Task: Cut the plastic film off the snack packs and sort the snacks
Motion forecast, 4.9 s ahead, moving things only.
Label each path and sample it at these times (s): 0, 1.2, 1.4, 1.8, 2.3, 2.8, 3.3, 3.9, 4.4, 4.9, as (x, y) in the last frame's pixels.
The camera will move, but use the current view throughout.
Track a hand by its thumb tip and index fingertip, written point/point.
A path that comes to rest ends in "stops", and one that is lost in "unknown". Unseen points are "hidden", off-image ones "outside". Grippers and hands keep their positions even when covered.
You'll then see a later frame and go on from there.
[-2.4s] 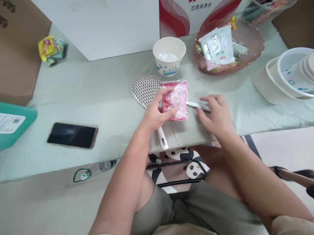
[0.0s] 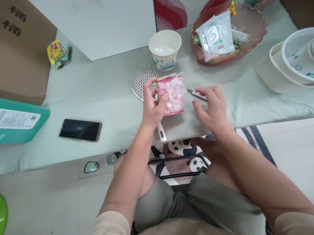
pink and yellow snack packs: (170, 95) (167, 92) (170, 92) (174, 95) (184, 103) (186, 104) (189, 100) (191, 100) (187, 104) (186, 104)
white utility knife: (204, 99) (217, 100) stops
clear plastic film: (172, 93) (169, 94) (169, 95) (175, 95) (185, 100) (171, 102) (175, 95) (175, 98) (189, 100) (181, 95)
left hand: (167, 95)/(158, 78) (164, 93)/(155, 79) (164, 89)/(157, 80) (176, 98)/(162, 82) (173, 103)/(174, 87) (146, 89)/(146, 94) (165, 107)/(167, 103) (145, 86)/(142, 87) (176, 108)/(178, 102) (182, 116)/(179, 112)
right hand: (193, 101)/(193, 92) (183, 114)/(175, 111) (179, 119)/(172, 119) (173, 131)/(168, 131) (183, 108)/(193, 87) (187, 106)/(194, 86) (192, 103)/(193, 92) (191, 101)/(195, 92) (183, 104)/(189, 92) (187, 105)/(192, 90)

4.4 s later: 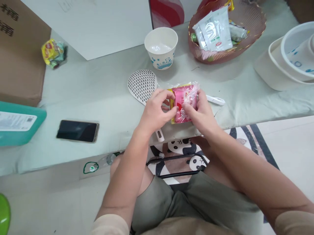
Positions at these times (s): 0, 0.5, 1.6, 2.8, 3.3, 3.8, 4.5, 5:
pink and yellow snack packs: (184, 103) (183, 103) (182, 105) (182, 105) (182, 105) (182, 105) (182, 105) (177, 107)
clear plastic film: (186, 99) (178, 94) (187, 107) (186, 109) (180, 114) (177, 111) (175, 113) (190, 116)
left hand: (173, 108)/(174, 102) (179, 115)/(176, 111) (167, 121)/(165, 121) (173, 132)/(173, 132) (162, 101)/(164, 91) (149, 95)/(146, 79) (141, 97)/(136, 84) (175, 111)/(178, 109)
right hand: (180, 104)/(186, 91) (184, 104)/(189, 89) (212, 105)/(212, 91) (205, 102)/(208, 86) (198, 103)/(196, 88) (205, 101)/(201, 82) (205, 102)/(203, 86) (197, 97)/(194, 97)

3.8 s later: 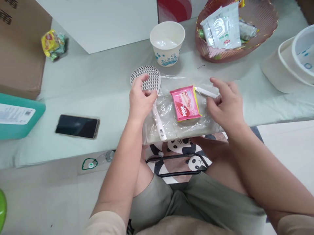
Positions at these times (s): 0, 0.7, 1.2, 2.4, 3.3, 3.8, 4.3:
pink and yellow snack packs: (186, 104) (186, 104) (181, 105) (181, 106) (191, 104) (271, 64) (246, 23)
clear plastic film: (181, 110) (179, 112) (194, 116) (204, 105) (194, 110) (203, 105) (199, 105)
left hand: (153, 92)/(150, 75) (145, 93)/(139, 80) (179, 109)/(182, 107) (176, 105)/(180, 103) (170, 97)/(173, 105) (168, 107)/(169, 109) (168, 104)/(169, 107)
right hand: (210, 100)/(207, 81) (210, 101)/(208, 85) (203, 96)/(199, 95) (229, 65)/(227, 60) (191, 94)/(196, 88) (285, 55)/(281, 55) (230, 33)/(227, 30)

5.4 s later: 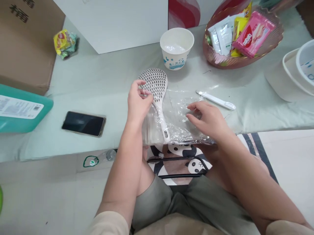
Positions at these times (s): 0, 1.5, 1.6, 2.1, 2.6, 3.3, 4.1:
clear plastic film: (178, 117) (159, 114) (159, 112) (174, 91) (173, 121) (173, 116) (169, 110)
left hand: (150, 97)/(146, 84) (119, 96)/(118, 99) (116, 94)/(114, 97) (110, 91)/(110, 97) (147, 89)/(160, 102) (156, 113)/(156, 104) (129, 91)/(121, 83)
right hand: (189, 115)/(187, 111) (187, 109)/(187, 110) (191, 106)/(191, 107) (218, 88)/(223, 91) (208, 92)/(213, 95) (205, 92)/(210, 95) (203, 95)/(209, 83)

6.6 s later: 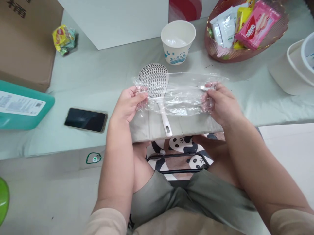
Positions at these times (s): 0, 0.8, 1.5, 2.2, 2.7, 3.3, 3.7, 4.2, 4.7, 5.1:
clear plastic film: (174, 96) (175, 96) (176, 94) (177, 91) (174, 98) (170, 125) (168, 120) (150, 109) (170, 112) (200, 94)
left hand: (149, 94)/(145, 91) (133, 81)/(134, 90) (145, 98)/(141, 87) (146, 89)/(140, 88) (140, 87)/(136, 92) (166, 103)/(161, 83) (168, 93)/(159, 76) (141, 88)/(126, 75) (168, 103)/(173, 96) (175, 105)/(177, 107)
right hand: (202, 88)/(207, 87) (222, 81)/(212, 91) (202, 89)/(210, 88) (210, 86)/(214, 85) (214, 84)/(210, 101) (178, 116)/(170, 114) (160, 139)/(160, 134) (155, 148)/(155, 155) (173, 135)/(164, 145) (219, 83)/(194, 79)

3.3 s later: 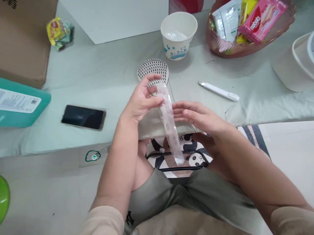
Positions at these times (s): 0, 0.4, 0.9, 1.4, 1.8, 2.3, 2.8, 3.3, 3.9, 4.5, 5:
clear plastic film: (170, 123) (168, 117) (149, 106) (170, 109) (201, 90) (177, 127) (181, 112) (194, 104) (192, 103) (192, 104) (181, 99)
left hand: (166, 100)/(160, 78) (168, 89)/(158, 71) (139, 84)/(124, 70) (168, 100)/(172, 92) (175, 102)/(177, 104) (190, 123)/(185, 123) (171, 87)/(189, 87) (184, 119)/(193, 87) (189, 113)/(195, 92) (192, 118)/(201, 100) (187, 106)/(187, 95)
right hand: (178, 112)/(169, 111) (159, 137)/(160, 132) (154, 146)/(155, 153) (173, 132)/(163, 142) (221, 77)/(195, 74) (188, 103)/(179, 97) (178, 128)/(179, 133) (191, 103)/(180, 98) (193, 114)/(189, 122) (190, 107)/(184, 118) (188, 102)/(184, 107)

